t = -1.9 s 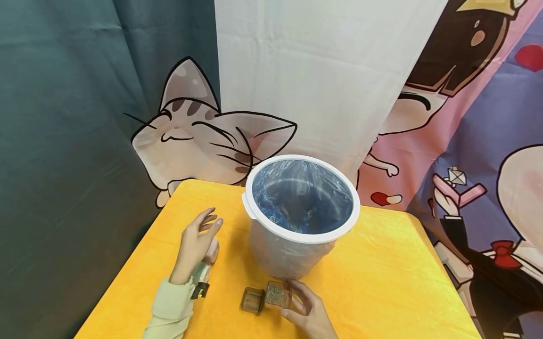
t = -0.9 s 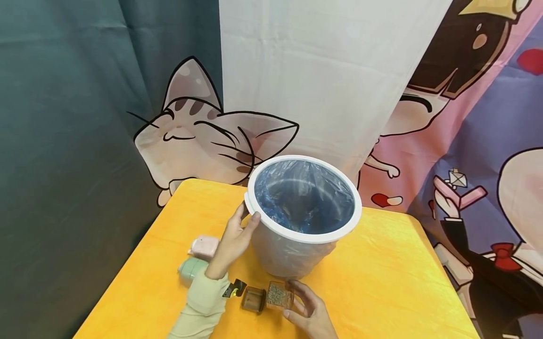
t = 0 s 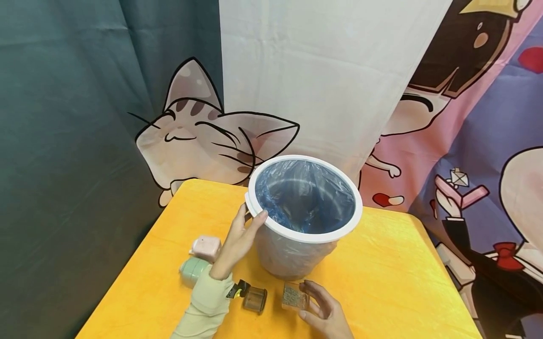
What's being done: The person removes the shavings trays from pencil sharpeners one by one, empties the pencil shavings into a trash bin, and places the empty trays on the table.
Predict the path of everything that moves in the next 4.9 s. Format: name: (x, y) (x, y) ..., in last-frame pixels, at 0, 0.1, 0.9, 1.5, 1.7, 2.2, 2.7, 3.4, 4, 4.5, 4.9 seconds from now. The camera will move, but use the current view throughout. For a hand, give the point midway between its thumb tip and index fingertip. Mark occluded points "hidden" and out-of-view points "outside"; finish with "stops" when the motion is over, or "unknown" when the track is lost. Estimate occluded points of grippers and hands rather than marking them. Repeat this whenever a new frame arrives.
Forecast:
clear pink shavings tray: (295, 297) (298, 297) (306, 301) (311, 301) (314, 302) (323, 301) (329, 298) (339, 290) (343, 284) (347, 279) (352, 274)
right hand: (305, 299) (307, 299) (315, 303) (321, 303) (323, 304) (333, 303) (340, 301) (350, 293) (354, 286) (359, 280) (363, 274)

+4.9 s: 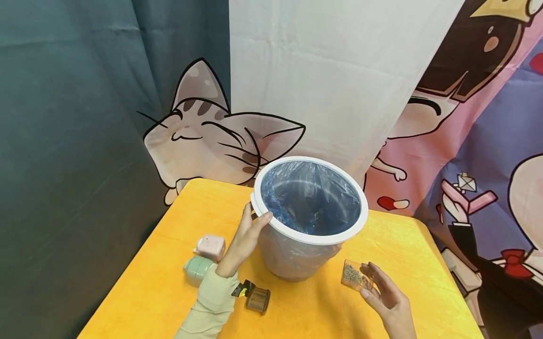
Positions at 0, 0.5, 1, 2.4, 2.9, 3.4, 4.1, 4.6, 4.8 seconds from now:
clear pink shavings tray: (356, 277) (362, 273) (365, 270) (377, 250) (382, 245) (380, 237) (380, 230) (372, 219) (370, 214)
right hand: (368, 277) (374, 272) (377, 270) (392, 253) (398, 249) (396, 241) (398, 234) (386, 222) (383, 218)

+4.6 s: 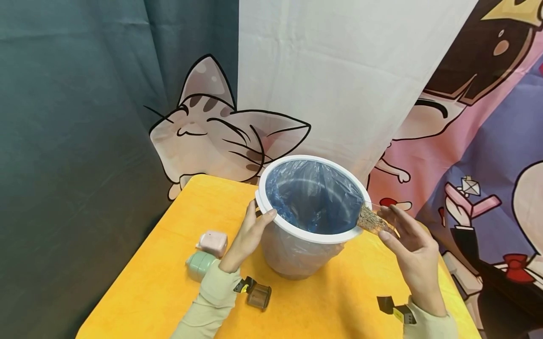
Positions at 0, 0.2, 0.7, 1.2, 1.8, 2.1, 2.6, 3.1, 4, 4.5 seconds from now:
clear pink shavings tray: (376, 219) (375, 215) (364, 206) (361, 201) (356, 198) (353, 197) (346, 196) (344, 195) (340, 198) hidden
right hand: (390, 223) (387, 219) (378, 208) (374, 204) (367, 201) (362, 199) (352, 200) (345, 200) (335, 203) (330, 207)

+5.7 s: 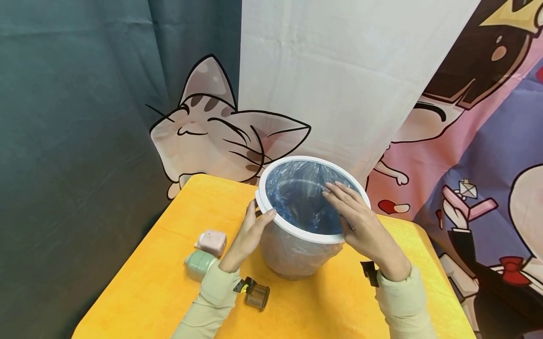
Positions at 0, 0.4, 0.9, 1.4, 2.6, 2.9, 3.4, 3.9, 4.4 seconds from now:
clear pink shavings tray: hidden (339, 201) (337, 201) (340, 200) (361, 210) (368, 212) (379, 217) (388, 225) (388, 232)
right hand: (333, 208) (336, 208) (343, 208) (348, 207) (374, 213) (382, 216) (393, 221) (403, 230) (402, 238)

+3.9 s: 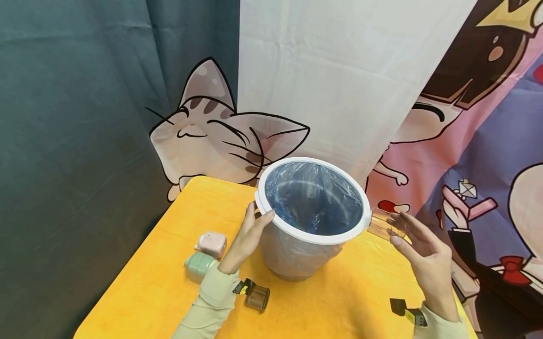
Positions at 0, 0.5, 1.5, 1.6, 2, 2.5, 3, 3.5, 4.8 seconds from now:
clear pink shavings tray: (387, 225) (387, 232) (379, 244) (377, 246) (370, 253) (364, 262) (359, 270) (348, 279) (309, 297)
right hand: (401, 230) (401, 238) (394, 249) (391, 250) (384, 257) (376, 265) (371, 274) (359, 283) (319, 301)

